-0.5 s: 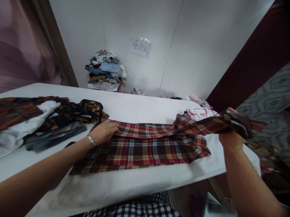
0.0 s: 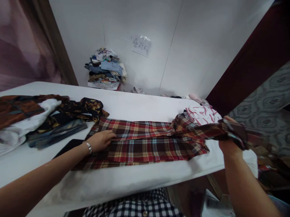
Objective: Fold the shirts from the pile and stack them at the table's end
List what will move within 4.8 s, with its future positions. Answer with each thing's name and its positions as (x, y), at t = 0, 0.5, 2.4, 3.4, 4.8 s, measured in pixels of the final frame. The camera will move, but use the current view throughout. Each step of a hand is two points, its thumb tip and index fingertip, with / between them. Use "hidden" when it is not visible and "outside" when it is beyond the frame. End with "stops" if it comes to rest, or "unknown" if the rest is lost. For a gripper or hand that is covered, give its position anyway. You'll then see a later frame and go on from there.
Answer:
red plaid shirt: (145, 141) (145, 141) (144, 139) (142, 141) (138, 138)
left hand: (110, 139)/(115, 139) (140, 142)/(143, 135) (104, 121)/(101, 121) (126, 136)/(127, 132) (152, 137)/(152, 139)

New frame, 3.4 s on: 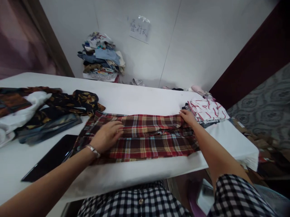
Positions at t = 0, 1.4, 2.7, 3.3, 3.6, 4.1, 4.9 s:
red plaid shirt: (140, 136) (136, 133) (137, 136) (138, 136) (139, 137) (143, 137) (153, 139)
left hand: (122, 131)/(124, 127) (151, 132)/(151, 134) (132, 117)/(130, 117) (128, 117)/(128, 115) (133, 138)/(132, 131) (119, 135)/(126, 132) (101, 120)/(101, 121)
right hand: (180, 113)/(179, 112) (186, 121)/(187, 116) (182, 122)/(183, 118) (179, 125)/(180, 122) (180, 125)/(180, 121) (160, 140)/(156, 131) (150, 144)/(149, 132)

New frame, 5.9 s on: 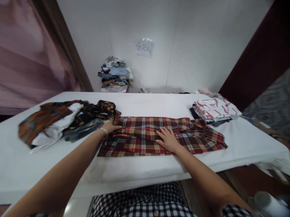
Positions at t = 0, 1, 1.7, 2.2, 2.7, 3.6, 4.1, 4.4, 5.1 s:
red plaid shirt: (156, 136) (175, 137) (173, 136) (154, 127) (151, 130) (169, 128) (167, 127) (160, 132) (161, 134)
left hand: (121, 126)/(116, 125) (149, 124)/(145, 118) (146, 125)/(142, 122) unknown
right hand: (156, 139)/(156, 131) (170, 126)/(169, 121) (152, 134)/(155, 126) (136, 123)/(138, 117) (140, 128)/(143, 121) (172, 118)/(165, 122) (168, 123)/(167, 121) (164, 127)/(165, 120) (175, 140)/(172, 144)

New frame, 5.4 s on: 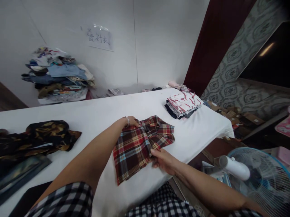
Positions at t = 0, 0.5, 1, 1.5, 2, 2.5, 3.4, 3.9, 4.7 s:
red plaid shirt: (140, 145) (130, 113) (129, 150) (129, 150) (128, 154) (128, 152) (129, 153) (125, 155) (127, 153)
left hand: (140, 127)/(137, 123) (119, 94)/(116, 93) unknown
right hand: (151, 150)/(147, 154) (150, 118)/(148, 110) (159, 156)/(152, 156) (147, 137)/(148, 128) (150, 142)/(147, 132) (144, 136)/(141, 132) (148, 143)/(145, 135) (136, 145)/(134, 132) (143, 146)/(140, 138)

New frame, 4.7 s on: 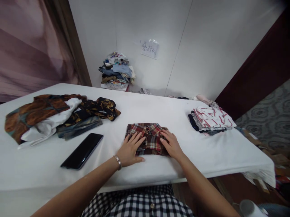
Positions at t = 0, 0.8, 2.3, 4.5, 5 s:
red plaid shirt: (148, 139) (158, 114) (158, 122) hidden (195, 116)
left hand: (143, 157)/(144, 136) (147, 126)/(149, 116) (152, 135)/(152, 127) (141, 136)/(140, 131) (145, 138)/(146, 132)
right hand: (162, 138)/(161, 132) (171, 115)/(171, 108) (158, 126)/(157, 126) unknown

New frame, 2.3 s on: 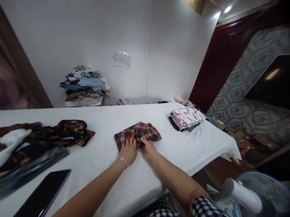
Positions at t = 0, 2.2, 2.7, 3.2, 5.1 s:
red plaid shirt: (137, 135) hidden (171, 120) stops
orange-brown patterned shirt: (14, 129) (14, 129) (14, 129) (14, 129) (49, 137)
white shirt: (11, 143) (11, 143) (11, 143) (11, 143) (75, 154)
left hand: (136, 149)/(136, 140) (125, 153)/(124, 148) (130, 154)/(130, 147) (121, 142)/(122, 141) (115, 126)/(114, 126)

